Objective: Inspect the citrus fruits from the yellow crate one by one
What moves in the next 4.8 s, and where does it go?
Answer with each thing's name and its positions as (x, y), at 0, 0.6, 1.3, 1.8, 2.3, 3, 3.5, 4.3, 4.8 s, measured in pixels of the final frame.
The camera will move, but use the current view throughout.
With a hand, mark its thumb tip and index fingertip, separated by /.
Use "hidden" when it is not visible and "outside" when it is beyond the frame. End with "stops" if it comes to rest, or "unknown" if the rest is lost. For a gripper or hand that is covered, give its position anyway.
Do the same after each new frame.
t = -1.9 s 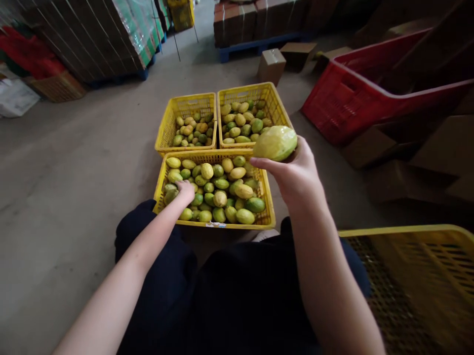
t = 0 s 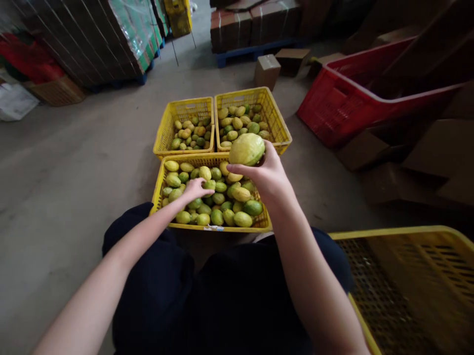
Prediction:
large yellow-green citrus fruit: (247, 150) (207, 164) (196, 162) (197, 164) (199, 161) (206, 158) stops
smaller yellow-green citrus fruit: (208, 185) (176, 166) (172, 166) (178, 166) (178, 165) (185, 164) stops
left hand: (214, 192)/(207, 186) (171, 145)/(181, 155) (166, 148)/(175, 155) (170, 148)/(186, 145) (170, 150)/(185, 151) (176, 150)/(193, 152) stops
right hand: (224, 165)/(246, 139) (193, 181)/(206, 153) (181, 176)/(193, 149) (182, 175)/(193, 150) (182, 172)/(197, 151) (187, 164)/(205, 149) stops

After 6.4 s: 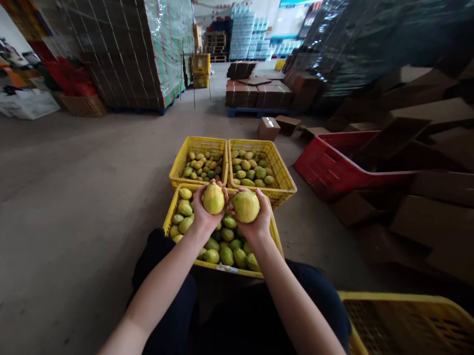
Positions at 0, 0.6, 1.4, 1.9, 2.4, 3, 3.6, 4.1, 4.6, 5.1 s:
large yellow-green citrus fruit: (246, 206) (248, 209) (249, 210) (248, 209) (247, 210) (246, 210) (246, 210) (245, 208) (240, 197) (248, 199)

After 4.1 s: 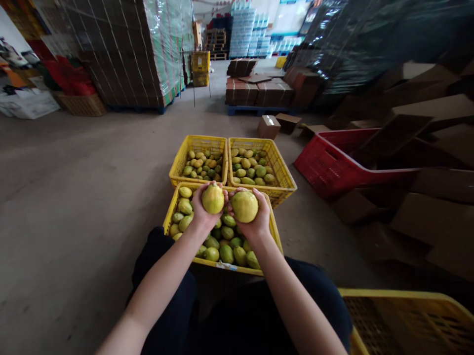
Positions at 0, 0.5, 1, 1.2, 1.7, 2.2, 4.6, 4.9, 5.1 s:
large yellow-green citrus fruit: (244, 206) (239, 195) (247, 196) (242, 193) (252, 198) (250, 204) hidden hidden hidden
smaller yellow-green citrus fruit: (213, 199) (214, 191) (209, 190) (212, 192) (208, 189) (214, 196) hidden hidden hidden
large yellow citrus fruit: hidden hidden hidden hidden hidden hidden (253, 232) (246, 227) (241, 224)
left hand: (208, 185)/(212, 183) (206, 187)/(214, 177) (200, 178)/(212, 178) (203, 182)/(211, 179) (200, 178)/(208, 171) (210, 182)/(217, 175) (195, 229)/(206, 226) (197, 231)/(199, 230) (199, 230)/(196, 227)
right hand: (251, 187)/(241, 190) (249, 191)/(245, 184) (257, 184)/(250, 188) (254, 187)/(245, 182) (263, 183)/(252, 182) (256, 186)/(248, 188) (257, 202)/(262, 191) (242, 243)/(242, 235) (244, 238)/(243, 226)

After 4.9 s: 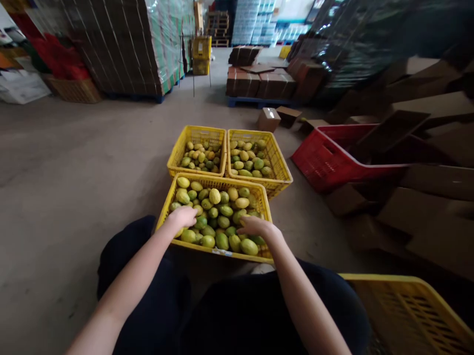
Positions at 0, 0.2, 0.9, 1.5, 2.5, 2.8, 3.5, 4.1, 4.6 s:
large yellow citrus fruit: (243, 216) (238, 212) (225, 202) (186, 185) (178, 178) (170, 180) (187, 183) stops
left hand: (195, 220)/(197, 219) (197, 218)/(194, 216) (211, 188)/(228, 194) (174, 167)/(185, 158) (165, 169)/(175, 164) (159, 169)/(169, 163) (176, 169)/(180, 170) (176, 169)/(179, 172) (181, 170)/(186, 168)
right hand: (238, 231)/(238, 224) (240, 227)/(239, 216) (243, 187)/(235, 172) (274, 182)/(265, 183) (246, 197)/(244, 197) (238, 206)/(238, 204) (216, 234)/(215, 228) (213, 218)/(215, 212) (234, 189)/(243, 174)

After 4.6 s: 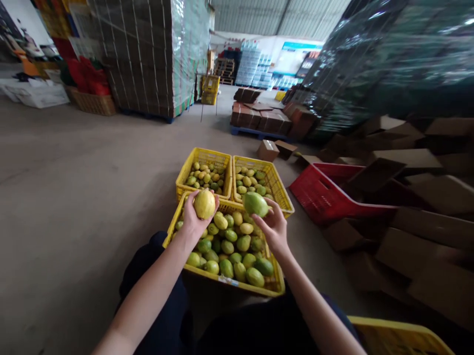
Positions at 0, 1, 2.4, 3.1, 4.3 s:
large yellow citrus fruit: (204, 204) (240, 210) (240, 210) (240, 213) (238, 221)
green citrus fruit: (256, 204) (263, 215) (261, 216) (262, 220) hidden
left hand: (200, 191)/(205, 190) (232, 192)/(243, 193) (239, 196)/(235, 213) (235, 194)/(230, 217) (234, 202)/(235, 209)
right hand: (250, 216)/(256, 202) (251, 218)/(259, 206) (249, 219)/(256, 207) (252, 224)/(257, 211) (231, 229)/(235, 205)

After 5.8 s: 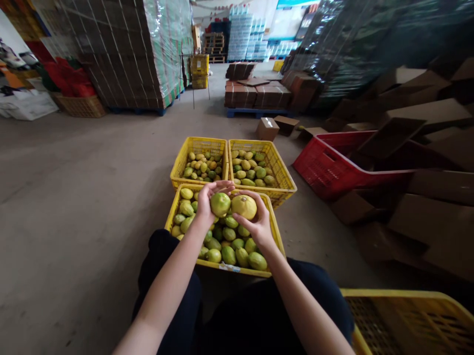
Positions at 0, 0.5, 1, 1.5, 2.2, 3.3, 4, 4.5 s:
large yellow citrus fruit: (244, 207) (243, 207) (256, 198) (254, 200) (246, 210) (241, 203) (253, 202) (256, 218)
green citrus fruit: (220, 204) (220, 204) (225, 192) (219, 197) (222, 201) (221, 194) (217, 196) (221, 209)
left hand: (216, 184)/(228, 182) (215, 187)/(225, 183) (217, 184)/(227, 180) (210, 180)/(223, 178) (203, 172)/(221, 163) (215, 185)/(219, 178) (211, 181)/(215, 178) (217, 185)/(220, 197)
right hand: (231, 214)/(240, 195) (231, 215)/(240, 196) (246, 197)/(256, 188) (247, 199)/(254, 189) (233, 215)/(243, 196) (248, 196)/(239, 195) (266, 188)/(248, 188) (264, 201)/(248, 206)

